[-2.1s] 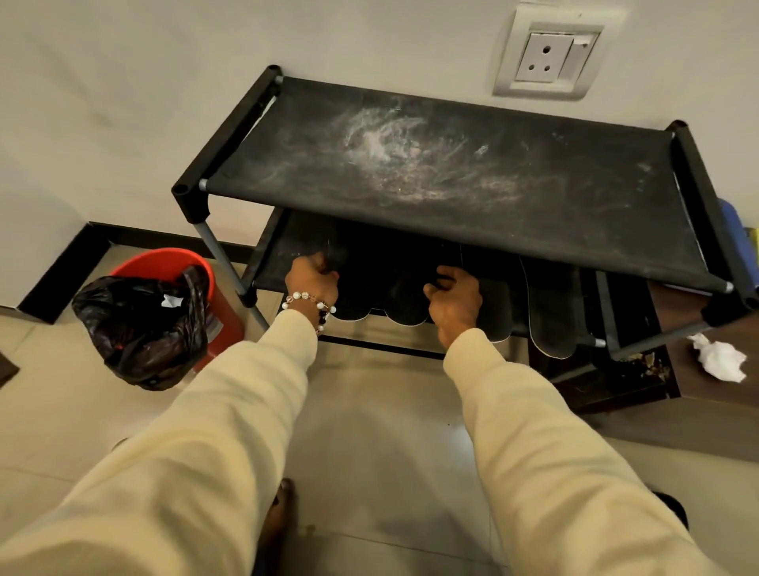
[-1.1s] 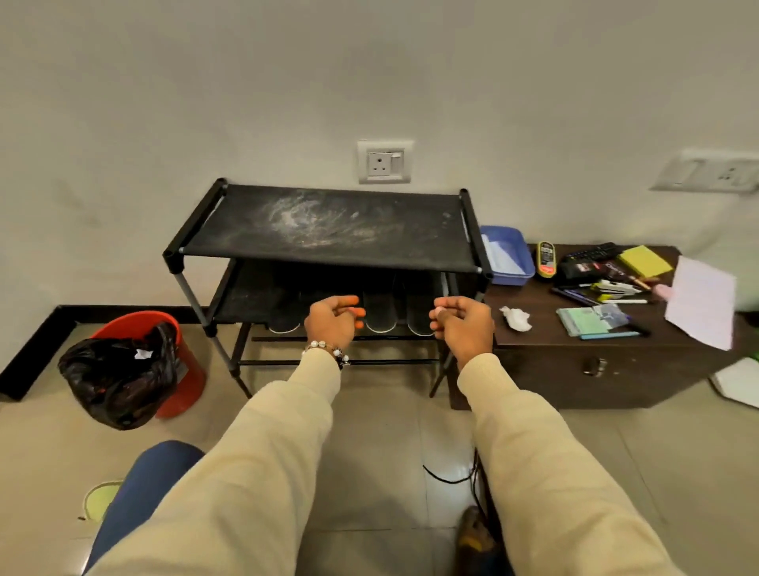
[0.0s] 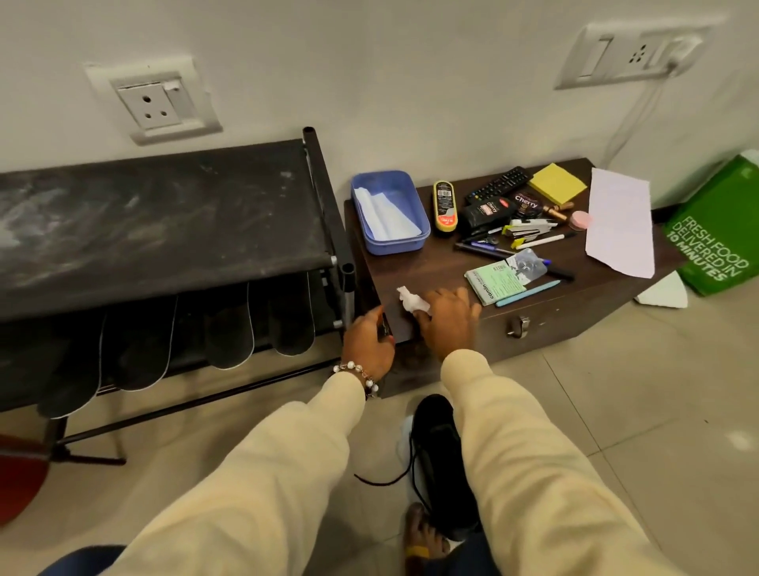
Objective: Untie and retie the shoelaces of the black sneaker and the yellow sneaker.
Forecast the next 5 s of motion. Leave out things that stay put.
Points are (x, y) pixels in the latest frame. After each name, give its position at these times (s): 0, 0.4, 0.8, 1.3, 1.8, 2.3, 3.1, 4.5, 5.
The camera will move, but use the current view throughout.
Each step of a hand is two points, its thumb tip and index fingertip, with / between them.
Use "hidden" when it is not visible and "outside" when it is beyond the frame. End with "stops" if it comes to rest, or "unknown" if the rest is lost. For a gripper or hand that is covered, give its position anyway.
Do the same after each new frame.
crumpled white tissue: (414, 302) (358, 328) outside outside outside hidden hidden hidden hidden
black sneaker, right foot: hidden hidden hidden hidden hidden hidden hidden (498, 473) (538, 448)
left hand: (389, 336)/(387, 304) (354, 333)/(348, 309) outside outside outside outside (118, 440)/(142, 426) (449, 482)/(453, 476) (469, 433)/(476, 430)
right hand: (418, 307)/(424, 299) (357, 341)/(368, 343) outside outside outside outside (232, 424)/(208, 429) (523, 527)/(525, 524) (572, 483)/(577, 477)

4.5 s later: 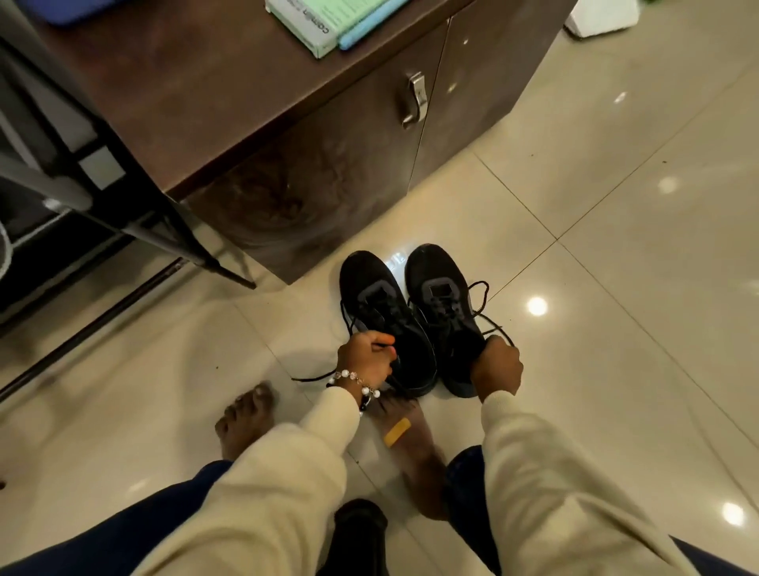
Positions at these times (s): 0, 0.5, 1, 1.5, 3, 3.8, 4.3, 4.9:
black sneaker, right foot: (445, 315) (469, 268) (327, 246) (137, 65) (178, 67) (190, 76) (187, 74) (190, 79)
left hand: (389, 350)/(393, 340) (367, 292)/(379, 283) (95, 215)/(118, 219) (88, 140)/(113, 117) outside (126, 6)/outside outside (93, 22)/(108, 10)
right hand: (487, 357)/(489, 352) (531, 298)/(537, 287) (503, 281)/(499, 276) (228, 122)/(250, 150) outside (210, 12)/outside (223, 1)/(192, 0) (227, 14)/outside

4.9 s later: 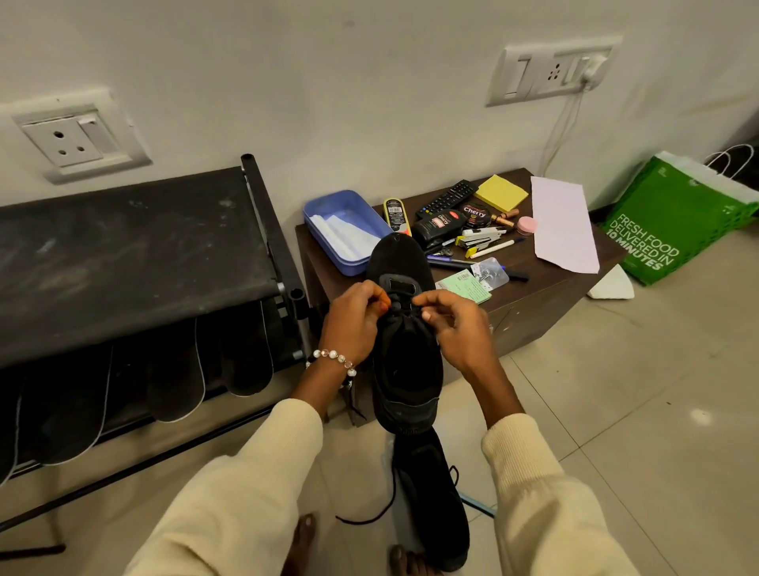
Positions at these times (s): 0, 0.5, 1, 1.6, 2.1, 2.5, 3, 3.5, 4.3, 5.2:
left hand: (376, 306)/(386, 305) (383, 304)/(392, 305) (376, 308)/(385, 309) (374, 310)/(386, 310) (385, 301)/(389, 301) (386, 302)/(388, 304) (373, 304)/(379, 300) (383, 320)/(389, 303) (387, 332)/(391, 321) (362, 312)/(368, 311)
right hand: (428, 314)/(415, 301) (428, 306)/(417, 307) (422, 317)/(412, 301) (427, 310)/(420, 308) (426, 304)/(411, 292) (419, 305)/(410, 304) (422, 310)/(412, 303) (422, 322)/(412, 306) (429, 333)/(426, 317) (432, 319)/(422, 316)

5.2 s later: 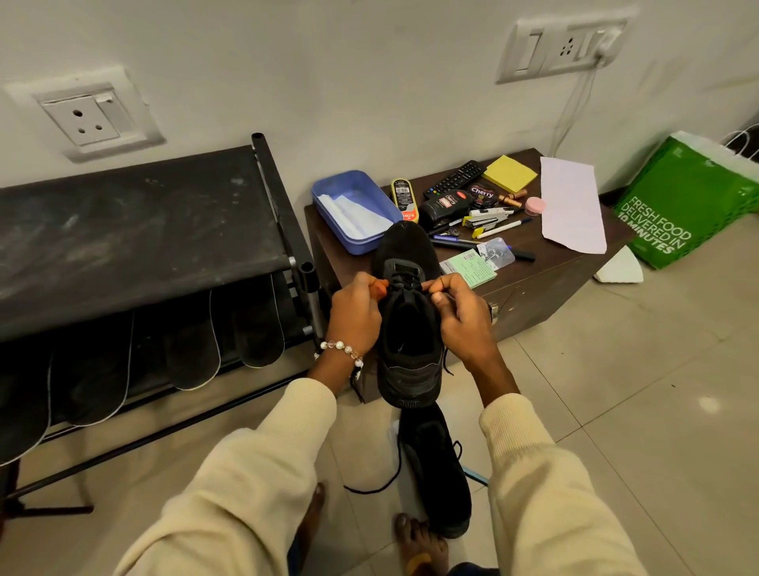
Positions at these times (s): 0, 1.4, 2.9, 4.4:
left hand: (370, 288)/(375, 287) (369, 205)/(390, 192) outside (423, 192)/(441, 196)
right hand: (437, 295)/(428, 291) (442, 207)/(437, 203) outside (430, 121)/(430, 121)

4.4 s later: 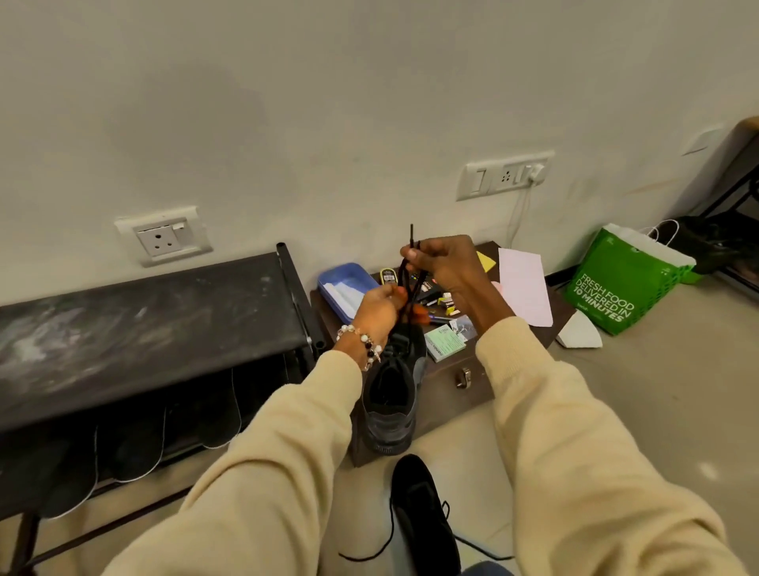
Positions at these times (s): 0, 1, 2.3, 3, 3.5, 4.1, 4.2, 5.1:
black sneaker, right foot: (394, 382) (390, 389) (395, 376) (393, 378) (395, 378) (396, 377) (396, 377) (467, 492)
left hand: (403, 293)/(415, 296) (383, 345)/(376, 345) (376, 378)/(377, 364) (376, 379)/(375, 366) (379, 381)/(377, 367) (380, 383)/(376, 368) (380, 384)/(377, 367) (453, 477)/(448, 475)
right hand: (405, 253)/(405, 252) (400, 322)/(391, 320) (387, 383)/(385, 386) (398, 377)/(399, 365) (400, 389)/(391, 388) (393, 385)/(415, 374) (396, 383)/(417, 372) (486, 503)/(496, 475)

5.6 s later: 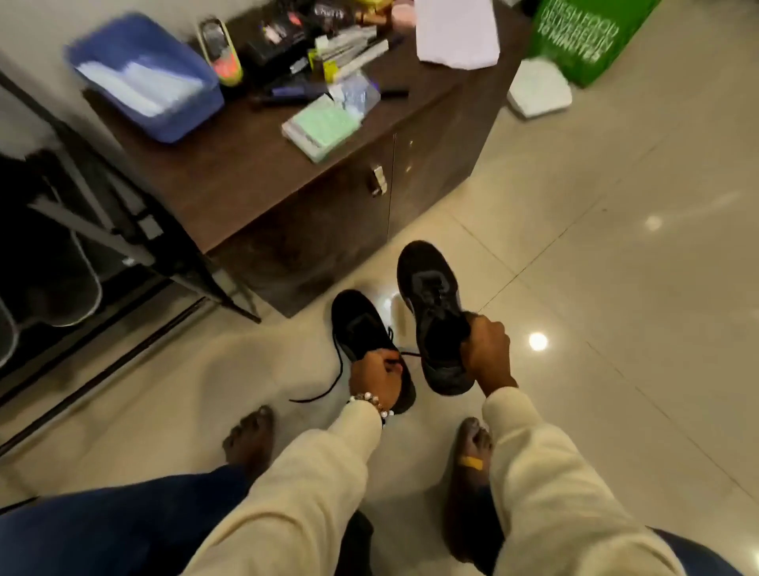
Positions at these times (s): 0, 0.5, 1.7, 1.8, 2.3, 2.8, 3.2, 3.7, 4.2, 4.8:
black sneaker, right foot: (435, 316) (409, 332) (389, 338) stops
black sneaker, left foot: (369, 344) (369, 344) (369, 344) (369, 344) (369, 344) (369, 344) (369, 344) (369, 344) (344, 353) (339, 367)
light blue pen: hidden hidden (424, 356) (426, 359) (437, 288) (368, 87) (369, 52) (366, 51) hidden hidden
left hand: (394, 366)/(400, 358) (378, 388)/(358, 381) (339, 374)/(327, 362) (338, 375)/(326, 361) (351, 335)/(351, 333) (267, 185)/(278, 187) (254, 134)/(263, 135) (291, 282)/(299, 285) (339, 397)/(330, 397) (333, 389)/(317, 400)
right hand: (465, 333)/(459, 323) (446, 351)/(433, 332) (434, 361)/(435, 358) (436, 364)/(437, 360) (427, 291)/(430, 296) (357, 89)/(376, 91) (381, 63)/(383, 52) (394, 252)/(382, 248) (355, 384)/(371, 382) (353, 391)/(368, 384)

